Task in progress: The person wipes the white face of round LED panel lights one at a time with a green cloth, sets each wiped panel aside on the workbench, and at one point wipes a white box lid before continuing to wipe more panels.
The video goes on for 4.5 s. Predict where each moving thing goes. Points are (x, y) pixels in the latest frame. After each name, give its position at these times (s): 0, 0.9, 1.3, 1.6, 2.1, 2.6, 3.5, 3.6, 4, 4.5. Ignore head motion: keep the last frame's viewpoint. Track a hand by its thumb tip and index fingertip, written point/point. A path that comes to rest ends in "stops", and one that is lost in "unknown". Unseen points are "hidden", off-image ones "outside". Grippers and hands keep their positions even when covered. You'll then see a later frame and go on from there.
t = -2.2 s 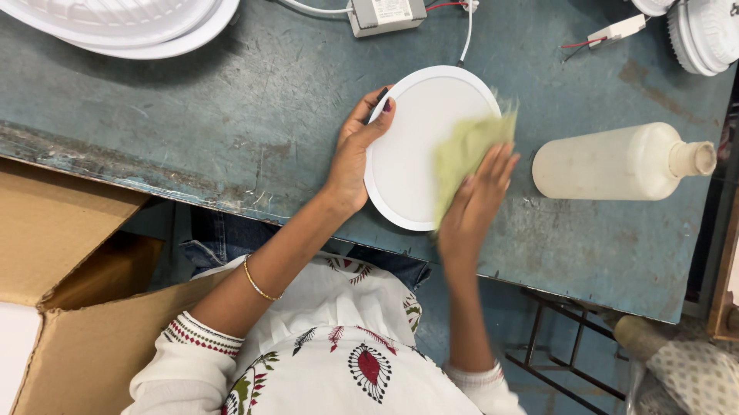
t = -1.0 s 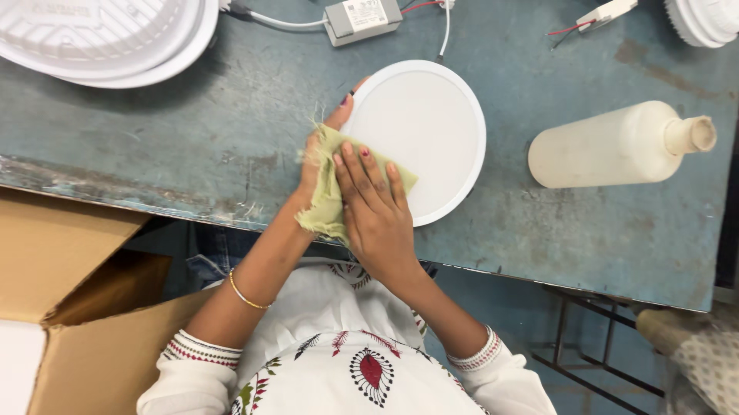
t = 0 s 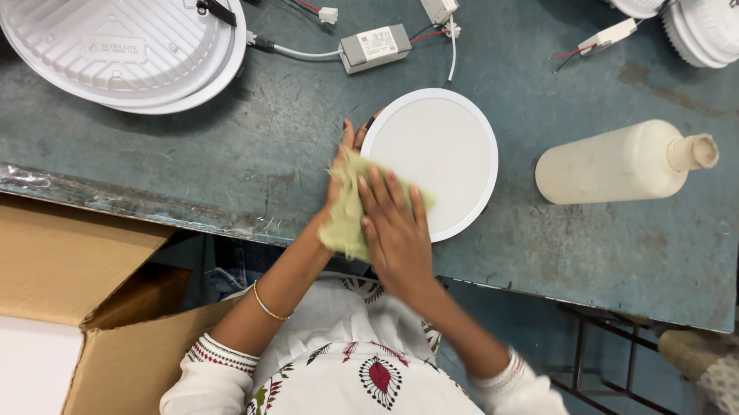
green cloth: (360, 205) (363, 143) (445, 176) (361, 193) (458, 164) (433, 258) (457, 199) (457, 163) (401, 39) (380, 17)
round white LED panel light: (427, 165) (436, 195) (438, 201) (440, 200) (460, 210) (435, 201) (352, 139) (343, 83) outside outside
left hand: (351, 134)/(381, 121) (358, 144)/(379, 121) (378, 146)/(386, 119) (335, 133)/(377, 124) (380, 168)/(380, 125) (348, 168)/(350, 117) (261, 90)/(289, 68) (260, 88)/(270, 70) (274, 93)/(269, 86) (282, 89)/(279, 88)
right hand: (370, 220)/(365, 180) (379, 163)/(383, 114) (438, 192)/(467, 154) (362, 212)/(358, 168) (461, 177)/(483, 139) (445, 229)/(431, 220) (442, 125)/(424, 146) (443, 92)/(427, 119) outside/(399, 10) outside

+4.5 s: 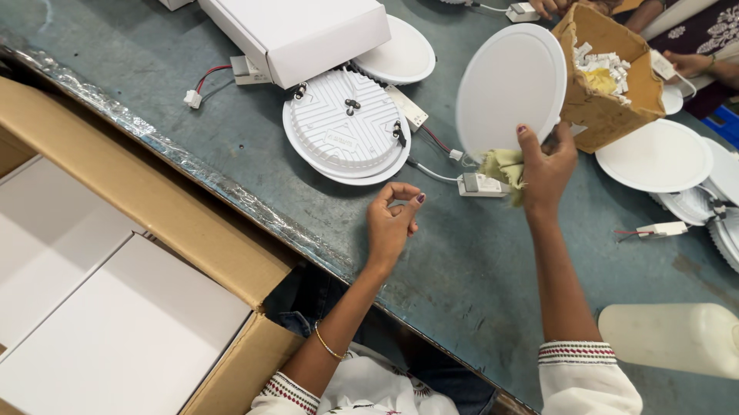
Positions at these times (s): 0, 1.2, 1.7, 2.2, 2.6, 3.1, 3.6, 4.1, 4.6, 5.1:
green cloth: (503, 173) (448, 128) (412, 113) (432, 150) (537, 342) (563, 355) (539, 395) outside (509, 392) (595, 356)
round white LED panel light: (510, 95) (426, 70) (382, 47) (401, 21) stops
white cardboard box: (298, 29) (288, 9) outside outside (473, 89) (539, 223) (541, 259) (545, 304) (475, 247) (250, 6)
left hand: (421, 197)/(416, 196) (258, 19)/(203, 25) (223, 34)/(192, 17) (230, 32)/(208, 4) (400, 78)/(404, 44) (499, 193)/(507, 177) (429, 294)/(477, 241) (435, 337)/(479, 282) (402, 292)/(420, 232) (404, 212)/(415, 204)
right hand: (523, 129)/(529, 130) (434, 114)/(449, 95) (401, 86)/(401, 60) (416, 123)/(423, 84) (527, 289)/(519, 268) (588, 309)/(578, 298) (565, 346)/(562, 328) (577, 396)/(576, 373) (525, 336)/(531, 315) (632, 366)/(620, 337)

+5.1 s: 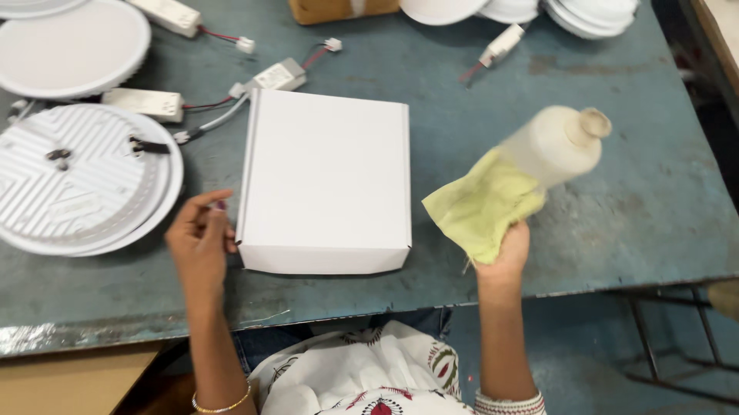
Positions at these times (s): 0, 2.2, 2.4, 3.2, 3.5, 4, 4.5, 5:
green cloth: (485, 205) (429, 168) (424, 179) (420, 199) (422, 200) (502, 195) (561, 131) (568, 124)
round white LED panel light: outside outside outside outside outside (331, 218) (329, 235) (336, 230)
translucent white plastic bottle: (552, 148) (552, 148) (552, 148) (552, 148) (552, 148) (552, 148) (552, 148) (537, 161)
right hand: (515, 195)/(496, 175) (441, 161)/(430, 150) (446, 163)/(431, 152) (441, 173)/(419, 165) (441, 174)/(421, 169) (558, 176)/(523, 146) (563, 137)/(567, 107) (594, 113)/(606, 125)

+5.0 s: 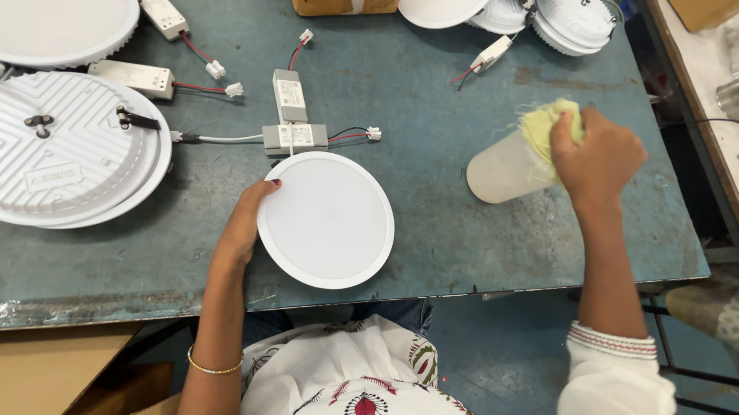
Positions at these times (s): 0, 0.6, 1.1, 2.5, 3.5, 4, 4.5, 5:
green cloth: (550, 130) (642, 178) (612, 122) (309, 180) (295, 161) (340, 164) (308, 229) (307, 246)
translucent white plastic bottle: (520, 164) (572, 187) (519, 163) stops
left hand: (271, 184)/(286, 191) (273, 174)/(290, 188) (280, 177)/(307, 177) (250, 165)/(307, 159) (244, 166)/(305, 157) (259, 158)/(307, 161) (265, 167)/(303, 161) (268, 169)/(299, 171)
right hand: (573, 121)/(583, 133) (630, 159)/(612, 166) (642, 114)/(632, 111) (325, 200)/(311, 169) (309, 173)/(297, 134) (345, 194)/(346, 156) (330, 240)/(319, 213) (322, 253)/(323, 207)

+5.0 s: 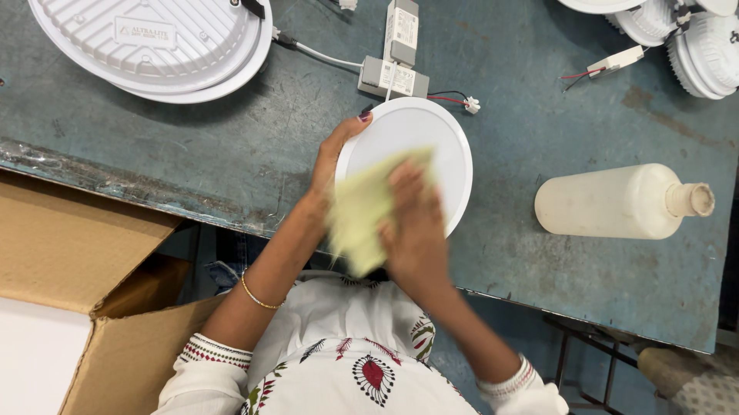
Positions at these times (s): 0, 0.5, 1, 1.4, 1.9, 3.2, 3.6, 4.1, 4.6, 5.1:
green cloth: (372, 210) (362, 254) (407, 243) (440, 220) (332, 223) (366, 246) (360, 178) (460, 186) (343, 163) (385, 229)
round white LED panel light: (403, 175) (401, 177) (401, 179) (402, 178) (400, 178) (418, 170) (421, 171) (415, 177) (418, 172) (416, 168)
left hand: (362, 117)/(389, 129) (358, 116)/(377, 126) (357, 118)/(379, 130) (359, 120)/(383, 131) (352, 117)/(370, 125) (366, 114)/(398, 106) (363, 113)/(391, 111) (371, 116)/(396, 111) (350, 116)/(380, 110) (358, 103)/(395, 105)
right hand: (385, 223)/(401, 176) (391, 251)/(391, 214) (427, 252)/(430, 214) (450, 228)/(462, 191) (335, 251)/(338, 206) (381, 260)/(371, 224) (368, 189)/(360, 148) (471, 196)/(494, 163) (367, 169)/(368, 124) (396, 235)/(417, 194)

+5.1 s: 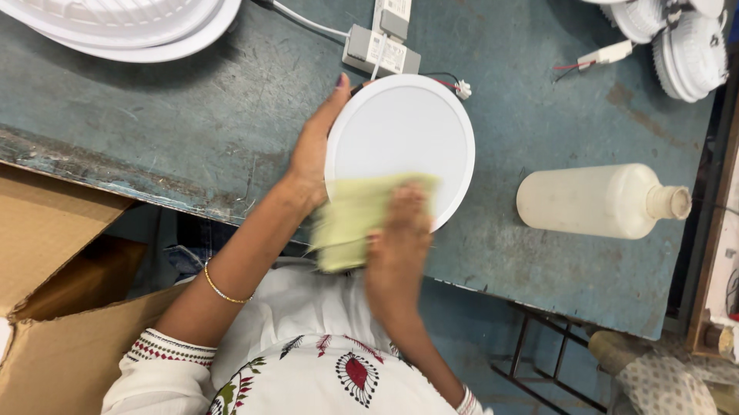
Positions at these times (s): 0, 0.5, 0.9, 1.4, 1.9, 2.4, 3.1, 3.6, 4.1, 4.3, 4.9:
green cloth: (364, 219) (416, 121) (327, 203) (442, 167) (334, 154) (434, 206) (458, 242) (411, 200) (377, 171) (343, 163) (240, 90)
round white LED panel light: (400, 157) (394, 161) (396, 159) (398, 164) (401, 164) (400, 167) (373, 142) (366, 132) (335, 90) (303, 74) outside
stack of large ribbed white LED panels: (121, 17) (121, 17) (121, 17) (121, 17) (121, 17) (121, 17) (121, 17) (121, 17) (121, 17) outside outside
left hand: (340, 80)/(381, 85) (362, 109)/(373, 86) (322, 82)/(369, 89) (355, 107)/(375, 93) (318, 81)/(368, 89) (362, 109)/(378, 93) (314, 92)/(342, 72) (297, 83)/(304, 63) (191, 38)/(203, 12) (122, 5)/outside outside
right hand: (374, 226)/(399, 184) (426, 118)/(442, 74) (326, 212)/(337, 160) (452, 163)/(479, 128) (331, 163)/(341, 109) (442, 207)/(464, 171) (475, 239)/(448, 202) (433, 164)/(410, 164) (395, 135)/(390, 123) (352, 125)/(357, 104) (240, 34)/(271, 5)

